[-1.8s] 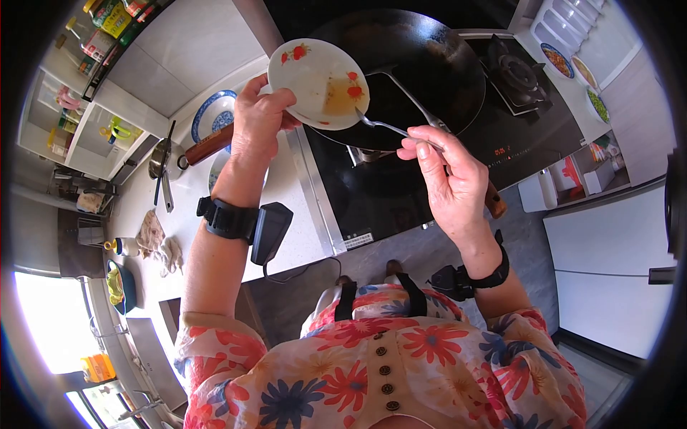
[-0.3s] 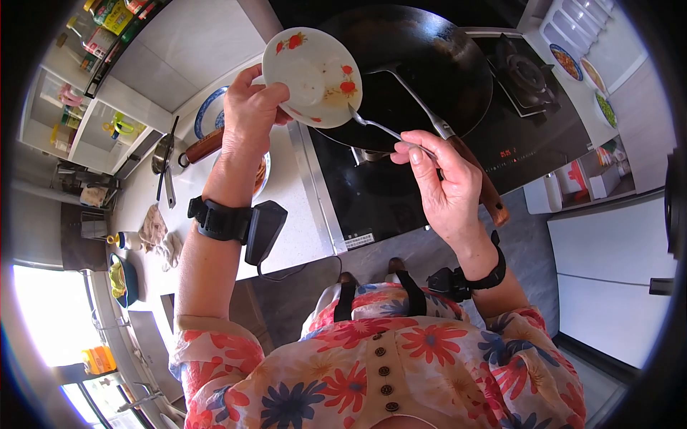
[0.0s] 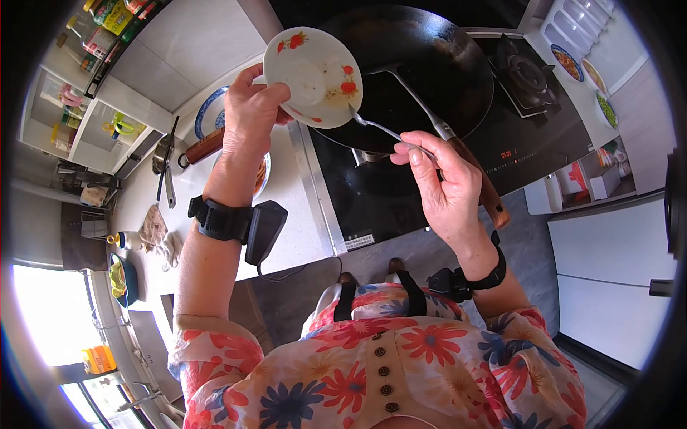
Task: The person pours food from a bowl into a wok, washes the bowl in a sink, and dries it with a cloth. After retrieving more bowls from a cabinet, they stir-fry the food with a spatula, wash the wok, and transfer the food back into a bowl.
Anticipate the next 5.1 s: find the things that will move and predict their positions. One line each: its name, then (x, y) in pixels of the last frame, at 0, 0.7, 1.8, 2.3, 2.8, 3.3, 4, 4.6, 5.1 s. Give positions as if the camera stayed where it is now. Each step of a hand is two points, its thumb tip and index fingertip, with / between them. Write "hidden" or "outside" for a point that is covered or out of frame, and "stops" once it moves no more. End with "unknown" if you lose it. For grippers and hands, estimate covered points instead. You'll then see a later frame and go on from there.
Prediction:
white bowl with red flowers: (312, 77) (314, 80) (311, 78) (302, 162) (202, 247) (174, 223) (167, 218) stops
metal spoon: (381, 128) (373, 107) (356, 109) (356, 175) (170, 219) stops
metal spatula with wooden handle: (438, 122) (438, 122) (438, 122) (438, 122) (438, 122) (438, 122) (441, 128) (511, 74) (491, 79)
left hand: (287, 89)/(274, 68) (285, 93)/(273, 72) (277, 98)/(275, 83) (258, 195)/(267, 165) (196, 270)/(193, 257) (174, 243)/(173, 237) (191, 285)/(189, 277) (267, 327)/(263, 320) unknown
right hand: (413, 154)/(408, 135) (393, 126)/(393, 111) (380, 141)/(377, 124) (347, 243)/(332, 211) (306, 277)/(291, 256) (298, 281)/(293, 265) (485, 205)/(499, 166) (574, 85)/(564, 77) (557, 86)/(547, 81)

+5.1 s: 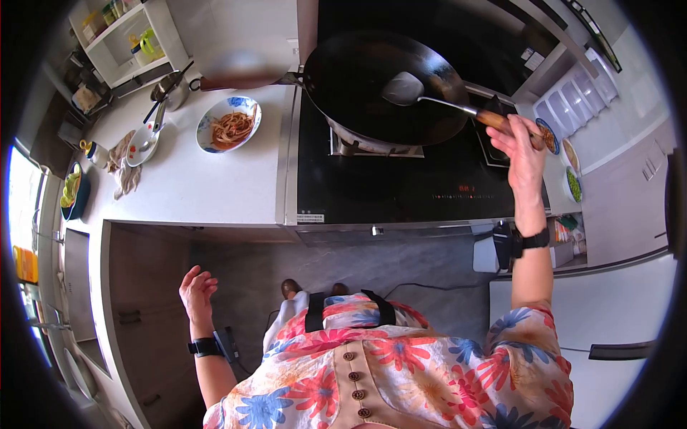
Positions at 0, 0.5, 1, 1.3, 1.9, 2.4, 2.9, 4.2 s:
metal spatula with wooden handle: (465, 108) (433, 98) (393, 128) (397, 128) (397, 128) (397, 128) (397, 128) hidden
right hand: (515, 117)/(509, 115) (455, 134)/(457, 124) (413, 184)/(404, 162) (429, 212)/(429, 192) (371, 310)/(367, 303) (391, 326)/(387, 320) (404, 357)/(400, 351) outside

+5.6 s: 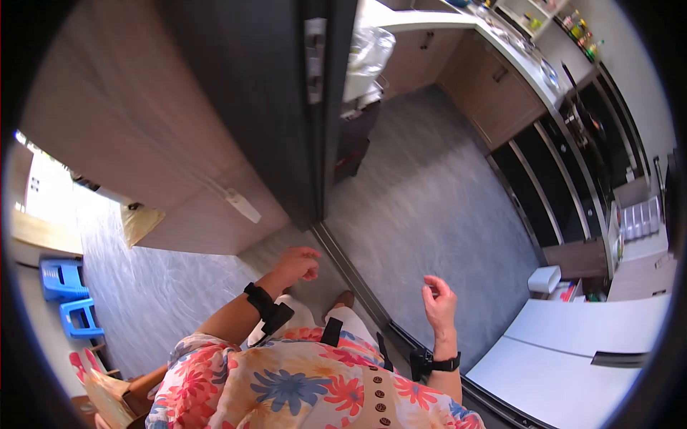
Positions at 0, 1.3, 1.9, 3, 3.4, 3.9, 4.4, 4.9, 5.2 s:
left hand: (316, 265)/(319, 258) (153, 276)/(160, 272) (115, 246)/(120, 242) (115, 244)/(121, 240) (117, 246)/(123, 243) (126, 258)/(134, 256) (162, 280)/(171, 278) (199, 273)/(208, 270) (249, 263)/(257, 260)
right hand: (425, 287)/(427, 279) (218, 330)/(222, 323) (129, 271)/(131, 263) (126, 281)/(128, 274) (132, 291)/(135, 284) (156, 309)/(160, 301) (210, 351)/(216, 344) (271, 358)/(279, 350) (319, 353)/(329, 346)

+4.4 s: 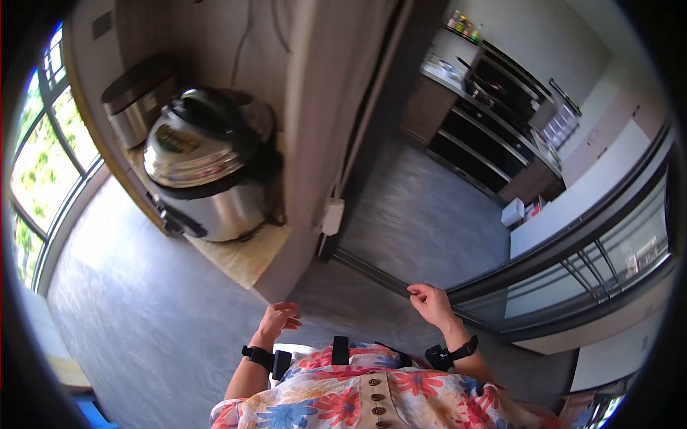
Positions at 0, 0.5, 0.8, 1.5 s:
left hand: (295, 311)/(298, 307) (333, 278)/(333, 276) (370, 244)/(370, 244) (428, 175)/(425, 176)
right hand: (413, 297)/(412, 288) (440, 278)/(439, 272) (460, 251)/(459, 246) (487, 179)/(485, 176)

